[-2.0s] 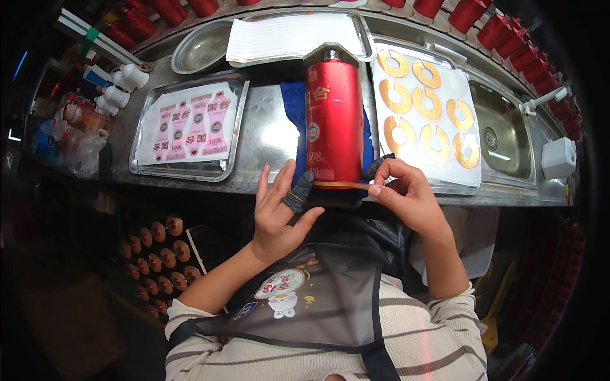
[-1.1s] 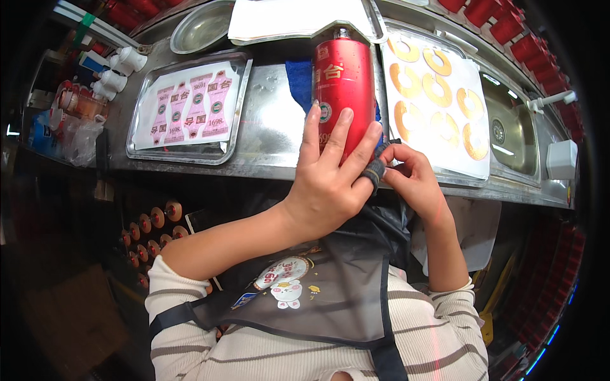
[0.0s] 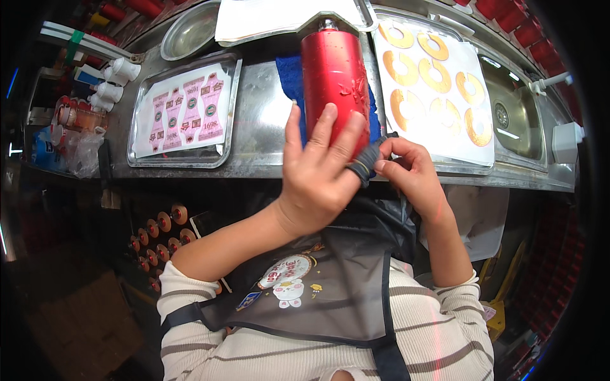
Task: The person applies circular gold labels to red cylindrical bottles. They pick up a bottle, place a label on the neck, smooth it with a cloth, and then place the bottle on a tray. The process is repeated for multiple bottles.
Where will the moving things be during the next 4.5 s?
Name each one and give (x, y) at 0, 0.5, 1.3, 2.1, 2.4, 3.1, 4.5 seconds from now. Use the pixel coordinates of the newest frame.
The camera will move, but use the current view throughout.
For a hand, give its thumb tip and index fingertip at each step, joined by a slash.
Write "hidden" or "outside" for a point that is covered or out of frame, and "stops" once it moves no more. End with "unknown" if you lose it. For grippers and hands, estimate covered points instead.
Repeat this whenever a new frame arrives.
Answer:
thin gold strip label: (342, 168) (340, 169) (341, 168) (349, 168) (352, 167) (320, 168) (353, 168)
small dark blue scraper: (389, 143) (386, 146) (384, 146) (385, 152) (396, 200) hidden (388, 129)
left hand: (349, 171)/(353, 155) (319, 189)/(306, 166) (334, 174)/(322, 136) (342, 184)/(337, 176) (343, 171)/(338, 143) (325, 188)/(327, 171) (321, 188)/(320, 163)
right hand: (375, 165)/(377, 166) (371, 165)/(374, 168) (367, 166)/(370, 168) (374, 165)/(376, 167) (371, 164)/(373, 165) (345, 161)/(371, 149) (337, 164)/(362, 127)

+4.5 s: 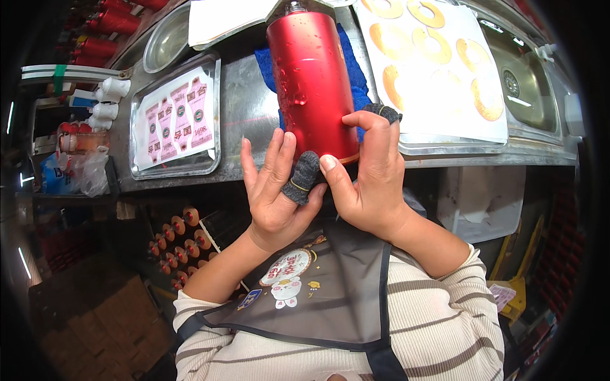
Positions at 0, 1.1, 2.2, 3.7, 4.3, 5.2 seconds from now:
red bottle with printed label: (314, 88) (313, 84) (319, 83) (239, 239) (298, 369) (320, 329)
thin gold strip label: (347, 160) (347, 155) (336, 154) hidden hidden hidden
small dark blue scraper: (381, 113) (343, 164) hidden hidden hidden hidden
left hand: (318, 182)/(311, 157) (320, 166)/(321, 133) (331, 154)/(305, 112) (163, 217)/(148, 195) outside (318, 334)/(320, 337)
right hand: (327, 158)/(350, 115) (352, 194)/(339, 178) (366, 189)/(358, 171) (337, 200)/(293, 145) (275, 175)/(257, 151) (292, 150)/(270, 138)

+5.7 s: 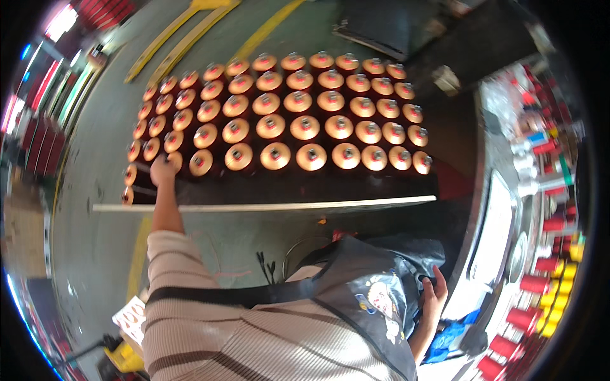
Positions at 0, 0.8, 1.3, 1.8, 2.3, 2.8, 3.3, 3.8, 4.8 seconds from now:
plain red bottle: hidden (531, 338) (531, 338) (528, 336) (507, 295) (506, 280) (504, 281) (503, 284) (498, 287)
small dark blue scraper: hidden (415, 368) (411, 375) (422, 367) (474, 329) (484, 305) (481, 311) (478, 316) (502, 291)
left hand: (170, 157)/(166, 158) (505, 285)/(516, 279) (513, 348)/(533, 332) (523, 341)/(537, 325) (494, 299)/(510, 300) (498, 286)/(522, 268) (508, 280)/(514, 284) (496, 290)/(510, 281) (506, 248)/(508, 252)
right hand: (424, 281)/(433, 267) (428, 368)/(430, 362) (420, 373)/(422, 369) (429, 365)/(431, 363) (466, 321)/(482, 321) (475, 293)/(493, 297) (481, 301)/(498, 298) (470, 308)/(488, 302) (508, 283)/(510, 277)

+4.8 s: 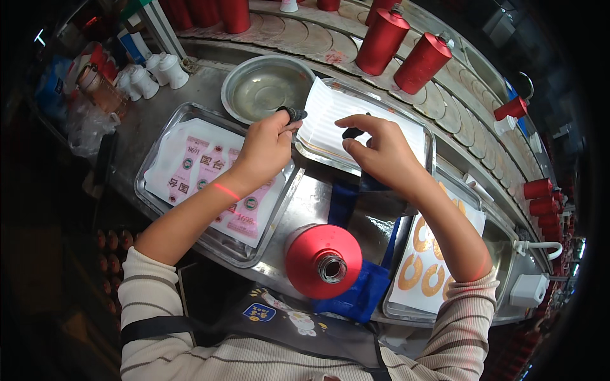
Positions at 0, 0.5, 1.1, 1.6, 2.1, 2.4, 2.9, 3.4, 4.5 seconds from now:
white backing sheet: (360, 127) (370, 128) (370, 128) (363, 128) (502, 147) (520, 294) (437, 335) hidden hidden
small dark blue scraper: (360, 157) (341, 157) (346, 155) (371, 147) (530, 232) (511, 361) (435, 353) (467, 314) (400, 241)
left hand: (285, 130)/(298, 116) (291, 130)/(301, 125) (290, 129)/(292, 131) (295, 126)/(288, 120) (275, 138)/(268, 124) (242, 148)/(236, 142) (202, 148)/(198, 147) (164, 157)/(158, 148) (293, 156)/(387, 167)
right hand: (350, 142)/(342, 122) (307, 135)/(313, 138) (307, 136)/(310, 138) (351, 117)/(353, 123) (553, 202)/(548, 198) unknown

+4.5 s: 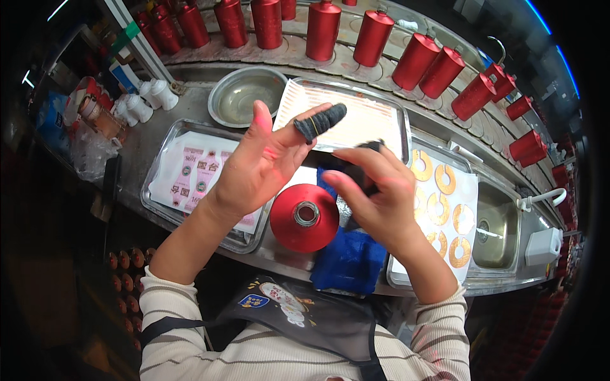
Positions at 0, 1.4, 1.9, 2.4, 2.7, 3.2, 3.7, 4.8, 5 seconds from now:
plain red bottle: (304, 217) (304, 217) (289, 219) (308, 202) (310, 193) (309, 182) (309, 182) (313, 195) (313, 195)
gold ring label: (445, 178) (445, 178) (445, 178) (469, 192) (416, 204) (347, 258) (322, 187) (318, 192) (317, 192)
small dark blue scraper: (362, 171) (390, 167) (460, 204) (476, 225) (433, 253) (367, 303) (354, 205) (347, 170) (348, 170)
left hand: (250, 101)/(330, 110) (231, 161)/(288, 124) (297, 266)/(275, 189) (314, 246)/(298, 183) (311, 240)/(290, 160) (304, 246)/(315, 228) (290, 196)/(268, 179) (292, 200)/(285, 164) (296, 206)/(286, 164)
right hand: (340, 175)/(343, 156) (371, 170)/(378, 158) (457, 185)/(475, 182) (481, 192)/(481, 190) (431, 206)/(430, 189) (363, 266)/(373, 222) (335, 171)/(344, 123) (328, 195)/(353, 141) (328, 197)/(348, 142)

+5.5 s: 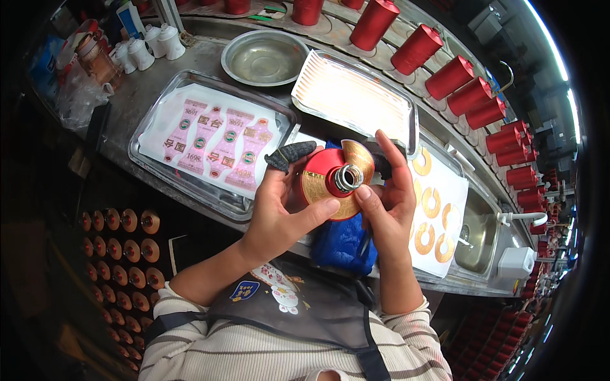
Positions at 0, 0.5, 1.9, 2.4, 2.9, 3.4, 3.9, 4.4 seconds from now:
plain red bottle: (331, 181) (329, 183) (327, 184) (329, 186) (329, 183) (321, 174) (313, 176) (314, 178)
gold ring label: (339, 184) (338, 183) (335, 184) (339, 184) (338, 183) (328, 169) (317, 167) (319, 170)
small dark blue scraper: (379, 171) (379, 168) hidden (381, 170) (380, 175) (364, 227) hidden hidden
left hand: (332, 203)/(314, 147) (333, 203)/(313, 146) (336, 204)/(308, 143) (331, 246)/(303, 163) (311, 221)/(310, 180) (338, 229)/(319, 210) (324, 202)/(295, 151) (334, 202)/(312, 158)
right hand: (358, 189)/(380, 137) (357, 187)/(378, 136) (358, 197)/(378, 138) (351, 202)/(378, 139) (349, 199)/(376, 137) (356, 188)/(368, 132) (344, 181)/(357, 128) (345, 194)/(355, 133)

